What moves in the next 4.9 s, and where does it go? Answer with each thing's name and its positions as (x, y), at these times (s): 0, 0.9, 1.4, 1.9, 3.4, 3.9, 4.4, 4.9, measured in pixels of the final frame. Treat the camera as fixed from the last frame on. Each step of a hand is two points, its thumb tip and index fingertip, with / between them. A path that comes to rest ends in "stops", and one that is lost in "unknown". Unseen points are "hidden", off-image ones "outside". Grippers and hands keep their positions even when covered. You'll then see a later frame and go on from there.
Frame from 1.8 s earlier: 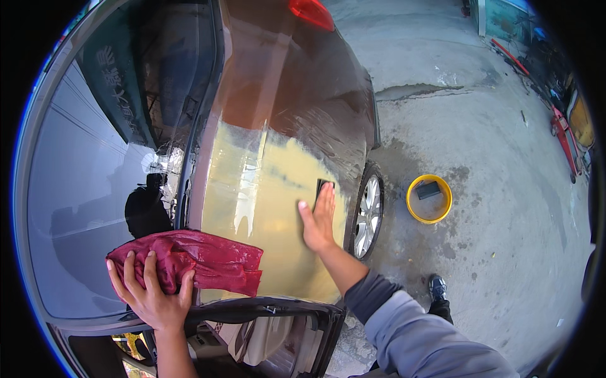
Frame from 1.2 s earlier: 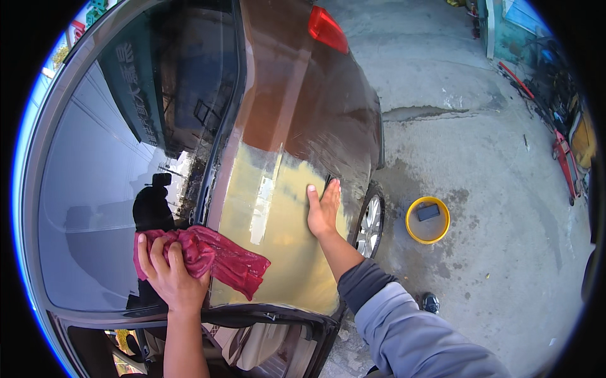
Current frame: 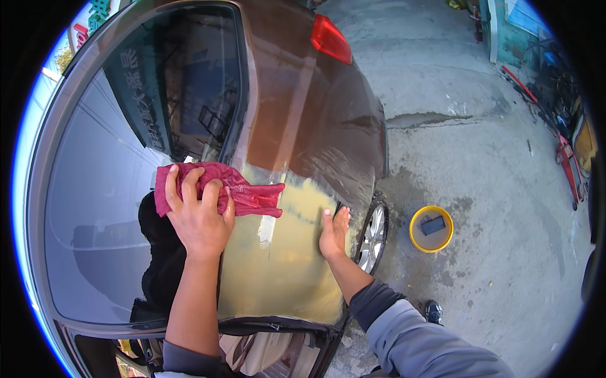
left hand: (221, 192)/(217, 182) (242, 195)/(221, 191) (239, 193)/(221, 191) (237, 190)/(219, 192) (235, 189)/(218, 190) stops
right hand: (323, 209)/(346, 208) (304, 211)/(336, 202) (323, 220)/(340, 209) (347, 225)/(340, 232) (295, 235)/(322, 208) (283, 218)/(314, 191) (295, 192)/(327, 176) (268, 207)/(301, 178)

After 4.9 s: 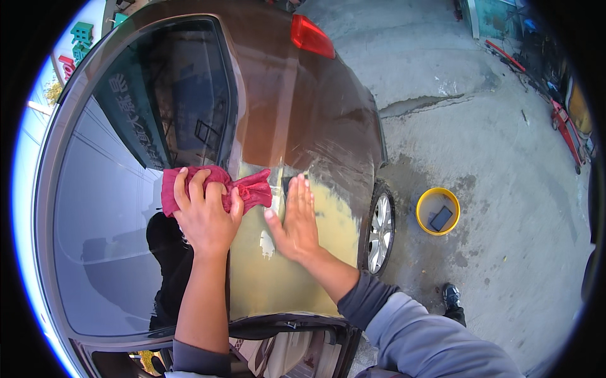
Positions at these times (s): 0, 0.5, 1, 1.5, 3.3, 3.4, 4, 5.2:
right hand: (270, 205)/(299, 174) (280, 192)/(310, 162) (279, 200)/(309, 172) (273, 204)/(305, 175) (274, 200)/(298, 166) (278, 201)/(302, 169) (284, 215)/(318, 190) (316, 226)/(345, 214)

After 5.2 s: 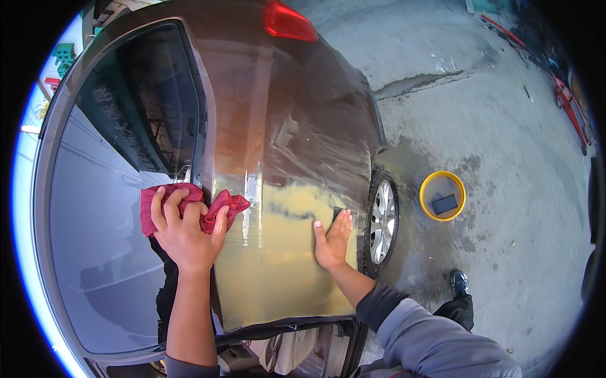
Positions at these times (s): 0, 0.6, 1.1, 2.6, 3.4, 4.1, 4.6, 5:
right hand: (310, 225)/(342, 209) (274, 223)/(311, 193) (257, 238)/(293, 195) (251, 253)/(268, 198) (253, 258)/(264, 196) (253, 239)/(273, 181) (279, 216)/(316, 183) (266, 230)/(302, 194)

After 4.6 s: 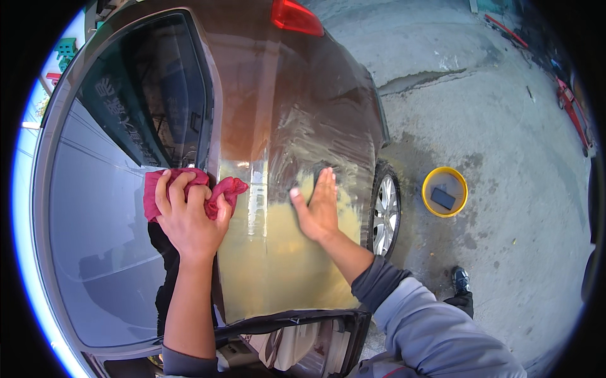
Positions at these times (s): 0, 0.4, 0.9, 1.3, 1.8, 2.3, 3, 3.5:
right hand: (283, 205)/(321, 173) (270, 220)/(306, 184) (277, 221)/(316, 194) (278, 221)/(319, 193) (271, 231)/(305, 189) (273, 220)/(306, 178) (292, 216)/(321, 180) (287, 228)/(317, 186)

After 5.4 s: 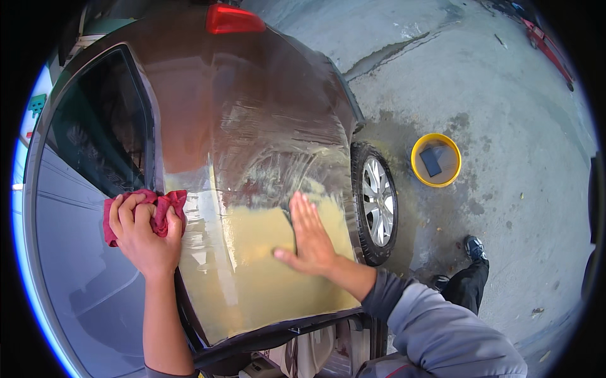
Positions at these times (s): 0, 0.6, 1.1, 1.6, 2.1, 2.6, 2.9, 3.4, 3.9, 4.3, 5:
right hand: (281, 219)/(308, 176) (286, 222)/(308, 174) (271, 189)/(305, 150) (280, 226)/(295, 182) (298, 177)/(324, 153) (248, 194)/(276, 146) (250, 173)/(287, 139) (265, 168)/(300, 141) (275, 161)/(313, 144) (277, 140)/(311, 130) (243, 206)/(264, 149)

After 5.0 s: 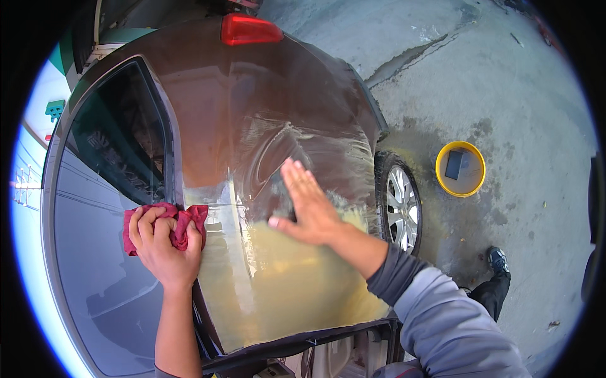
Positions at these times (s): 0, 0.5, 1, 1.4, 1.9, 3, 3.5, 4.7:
right hand: (264, 219)/(286, 162) (243, 252)/(260, 186) (266, 206)/(300, 160) (264, 245)/(288, 196) (282, 163)/(313, 137) (327, 232)/(348, 193) (333, 235)/(351, 193) (348, 205)/(367, 180)

